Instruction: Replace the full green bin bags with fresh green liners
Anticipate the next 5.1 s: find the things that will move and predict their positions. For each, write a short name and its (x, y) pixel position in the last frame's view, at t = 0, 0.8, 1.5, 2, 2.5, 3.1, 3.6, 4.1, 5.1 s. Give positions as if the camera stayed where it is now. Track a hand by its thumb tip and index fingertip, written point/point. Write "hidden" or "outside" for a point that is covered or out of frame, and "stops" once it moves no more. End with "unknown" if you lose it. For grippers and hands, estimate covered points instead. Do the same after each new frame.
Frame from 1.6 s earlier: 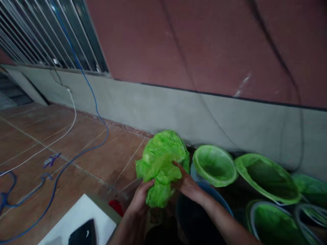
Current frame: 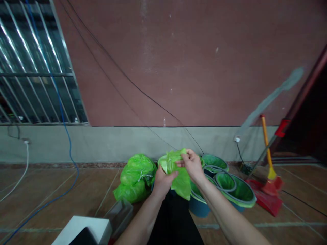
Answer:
fresh green bin liner: (177, 171) (187, 181) (197, 184) (210, 187) (197, 220) (221, 200) (216, 213) (210, 217) (209, 199)
left hand: (179, 171)/(171, 161) (166, 156)/(169, 161) (191, 185)/(189, 165) (187, 182)/(185, 187) (204, 185)/(202, 190) (186, 182)/(184, 185) (195, 178)/(191, 183) (185, 172)/(182, 177) (176, 155)/(179, 157)
right hand: (180, 152)/(182, 153) (209, 164)/(216, 157) (193, 158)/(191, 158) (242, 139)/(243, 139) (201, 183)/(196, 178) (242, 151)/(236, 151) (204, 181)/(194, 168) (219, 164)/(214, 154) (302, 225)/(287, 209)

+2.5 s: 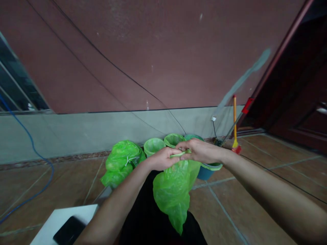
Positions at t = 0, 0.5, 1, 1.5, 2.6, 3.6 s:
fresh green bin liner: (175, 189) (196, 169) (191, 181) (186, 185) (186, 171) (225, 175)
left hand: (182, 159)/(180, 164) (167, 159)/(165, 162) (174, 154)/(171, 159) (166, 150)/(163, 156) (156, 136)/(160, 137) (175, 167)/(172, 169)
right hand: (179, 157)/(176, 154) (215, 126)/(211, 127) (182, 155)/(174, 146) (196, 139)/(191, 131) (250, 175)/(242, 166) (258, 134)/(257, 133)

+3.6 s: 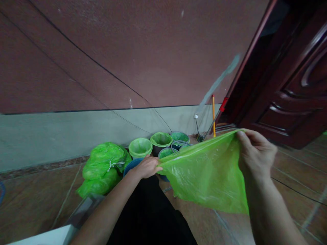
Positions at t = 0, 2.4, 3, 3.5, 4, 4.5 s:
fresh green bin liner: (211, 174) (151, 208) (147, 214) (145, 196) (138, 180) (145, 195)
left hand: (162, 169)/(159, 171) (124, 223)/(118, 213) unknown
right hand: (238, 132)/(237, 131) outside (164, 176)/(162, 178) (173, 159)/(171, 153) (179, 155)/(176, 156) (189, 152)/(188, 152)

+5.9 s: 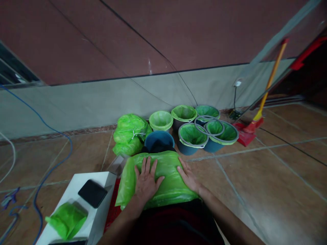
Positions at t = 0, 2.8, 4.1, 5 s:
fresh green bin liner: (161, 178) (159, 143) (162, 139) (161, 143)
left hand: (161, 176)/(156, 161) (155, 140)/(157, 141) (165, 136)/(166, 142) (143, 142)/(145, 147)
right hand: (178, 167)/(179, 158) (163, 135)/(162, 139) (160, 149)/(160, 149) (171, 134)/(175, 128)

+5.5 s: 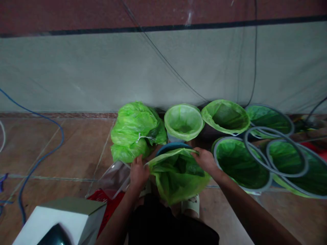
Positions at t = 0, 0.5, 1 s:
fresh green bin liner: (178, 176) (185, 174) (185, 175)
left hand: (146, 164)/(145, 156) (171, 160)/(170, 157) (173, 153)/(174, 153)

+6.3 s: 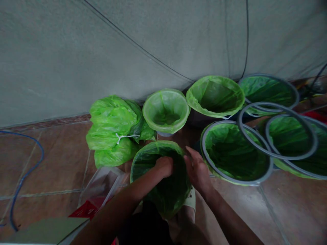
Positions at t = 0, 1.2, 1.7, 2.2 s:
fresh green bin liner: (161, 178) (154, 171) stops
left hand: (176, 167)/(172, 167) (152, 136)/(154, 137) (149, 151)/(152, 150) (154, 142)/(154, 140)
right hand: (186, 157)/(184, 147) (173, 138)/(171, 136) (167, 147)/(164, 140) (160, 143)/(159, 142)

